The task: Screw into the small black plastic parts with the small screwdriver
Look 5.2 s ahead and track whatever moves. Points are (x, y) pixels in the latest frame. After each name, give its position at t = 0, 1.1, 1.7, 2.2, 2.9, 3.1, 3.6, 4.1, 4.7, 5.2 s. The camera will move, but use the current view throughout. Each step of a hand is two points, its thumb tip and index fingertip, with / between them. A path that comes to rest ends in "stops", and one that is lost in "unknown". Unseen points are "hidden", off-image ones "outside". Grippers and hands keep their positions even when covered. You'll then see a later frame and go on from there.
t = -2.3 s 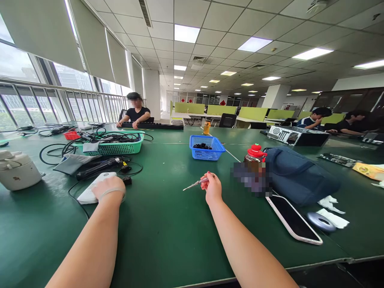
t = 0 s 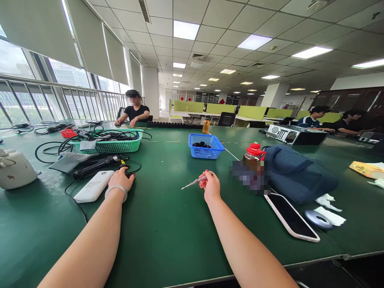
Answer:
small clear-handled screwdriver: (196, 182) (197, 184) (196, 184) (195, 183) (197, 180) (201, 173) (188, 171) (200, 173) (194, 186) (198, 176)
small black plastic part: (128, 174) (166, 181) (175, 187) (177, 187) (178, 188) (178, 188) (178, 188) (178, 188) (174, 184) (175, 182)
left hand: (133, 174)/(127, 169) (164, 181)/(164, 173) (178, 192)/(179, 181) (182, 194)/(183, 179) (182, 196)/(184, 174) (183, 196)/(182, 173) (183, 195)/(182, 173) (183, 196)/(180, 176) (180, 189)/(176, 182) (180, 187)/(182, 179)
right hand: (205, 168)/(205, 175) (206, 168)/(206, 174) (203, 170)/(205, 174) (201, 171)/(202, 174) (206, 170)/(207, 175) (211, 167)/(211, 171) (190, 183)/(183, 179) (202, 170)/(201, 170) (195, 170)/(199, 181) (202, 169)/(201, 177)

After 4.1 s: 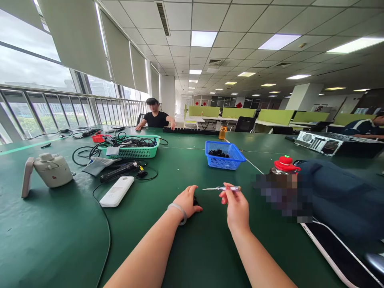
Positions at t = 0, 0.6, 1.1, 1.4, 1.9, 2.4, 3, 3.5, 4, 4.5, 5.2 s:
small clear-handled screwdriver: (223, 189) (214, 202) (219, 192) (213, 197) (211, 201) (208, 204) (199, 208) (210, 206) (200, 209) (213, 199) (198, 209)
small black plastic part: (196, 201) (192, 196) (193, 194) stops
left hand: (201, 210)/(198, 187) (199, 202)/(194, 194) (198, 200)/(200, 191) (197, 199)/(202, 188) (196, 198)/(202, 188) (195, 198)/(202, 188) (195, 198)/(202, 187) (195, 200)/(203, 186) (195, 200)/(203, 187) (196, 200)/(202, 192) (196, 200)/(201, 191)
right hand: (225, 186)/(223, 185) (216, 184)/(219, 196) (225, 185)/(222, 193) (213, 195)/(212, 205) (209, 200)/(211, 211) (204, 203)/(204, 208) (196, 211)/(199, 219) (205, 203)/(206, 212) (197, 209)/(200, 217) (208, 198)/(210, 203) (196, 210)/(198, 217)

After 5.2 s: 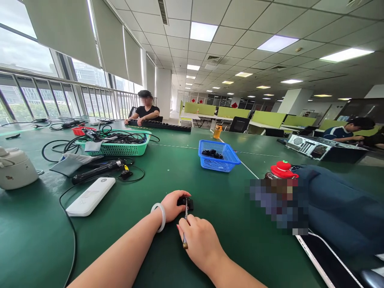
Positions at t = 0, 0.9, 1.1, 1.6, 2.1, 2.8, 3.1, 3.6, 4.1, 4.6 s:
small clear-handled screwdriver: (185, 222) (197, 225) (196, 227) (186, 231) (187, 226) (220, 201) (207, 208) (204, 201) (195, 192) (200, 186)
small black plastic part: (191, 206) (191, 204) (191, 205) (191, 205) (191, 205) (198, 199) stops
right hand: (182, 224)/(185, 232) (195, 221)/(194, 230) (194, 224)/(194, 232) (186, 230)/(186, 239) (186, 226)/(186, 235) (216, 194)/(219, 203) (201, 206)/(204, 212) (198, 198)/(200, 206) (191, 185)/(195, 194) (199, 182)/(199, 185)

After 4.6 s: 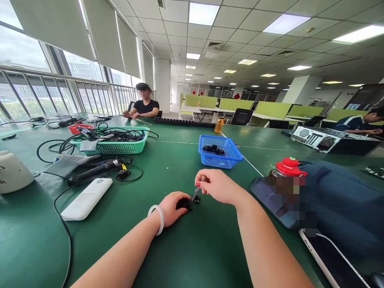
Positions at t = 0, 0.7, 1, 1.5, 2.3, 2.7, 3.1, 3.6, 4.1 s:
small clear-handled screwdriver: (198, 189) (193, 196) (192, 198) (192, 193) (207, 180) (201, 189) (198, 190) (198, 195) (202, 203)
small black plastic part: (184, 204) (184, 205) (184, 204) (184, 205) (185, 202) (185, 203) (183, 202) (184, 203) (138, 185)
small black plastic part: (197, 200) (197, 200) (197, 200) (197, 200) (197, 200) (197, 200) (190, 201) (188, 204) (141, 187)
left hand: (185, 211)/(191, 200) (184, 212)/(192, 200) (184, 211)/(192, 199) (185, 210)/(192, 200) (180, 197)/(190, 193) (175, 196)/(177, 195) (189, 203)/(188, 193) (184, 206)/(189, 201) (140, 187)/(140, 182)
right hand: (197, 184)/(197, 188) (199, 193)/(193, 196) (198, 193)/(193, 197) (189, 195)/(191, 197) (206, 177)/(206, 181) (207, 193)/(198, 191) (199, 193)/(193, 194) (205, 195)/(197, 197) (211, 201)/(201, 203)

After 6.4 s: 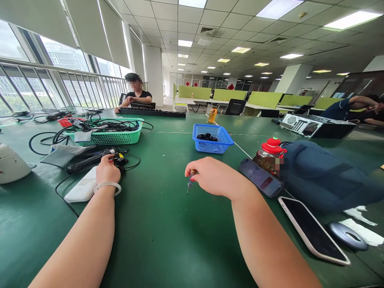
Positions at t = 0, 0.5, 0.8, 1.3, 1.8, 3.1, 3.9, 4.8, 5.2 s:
left hand: (111, 161)/(114, 156) (116, 167)/(122, 163) (117, 170)/(123, 164) (119, 168)/(125, 165) (115, 161)/(117, 154) (125, 162)/(116, 166) (127, 162)/(117, 167) (124, 165)/(118, 168) (126, 164)/(122, 165)

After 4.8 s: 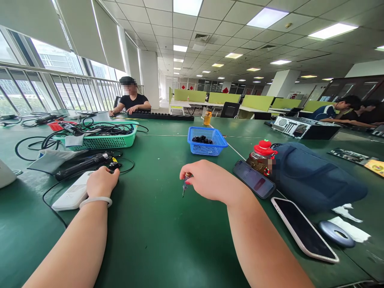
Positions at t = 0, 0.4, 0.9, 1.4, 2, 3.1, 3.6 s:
small black plastic part: (110, 170) (113, 171) (113, 170) (114, 173) (116, 176) stops

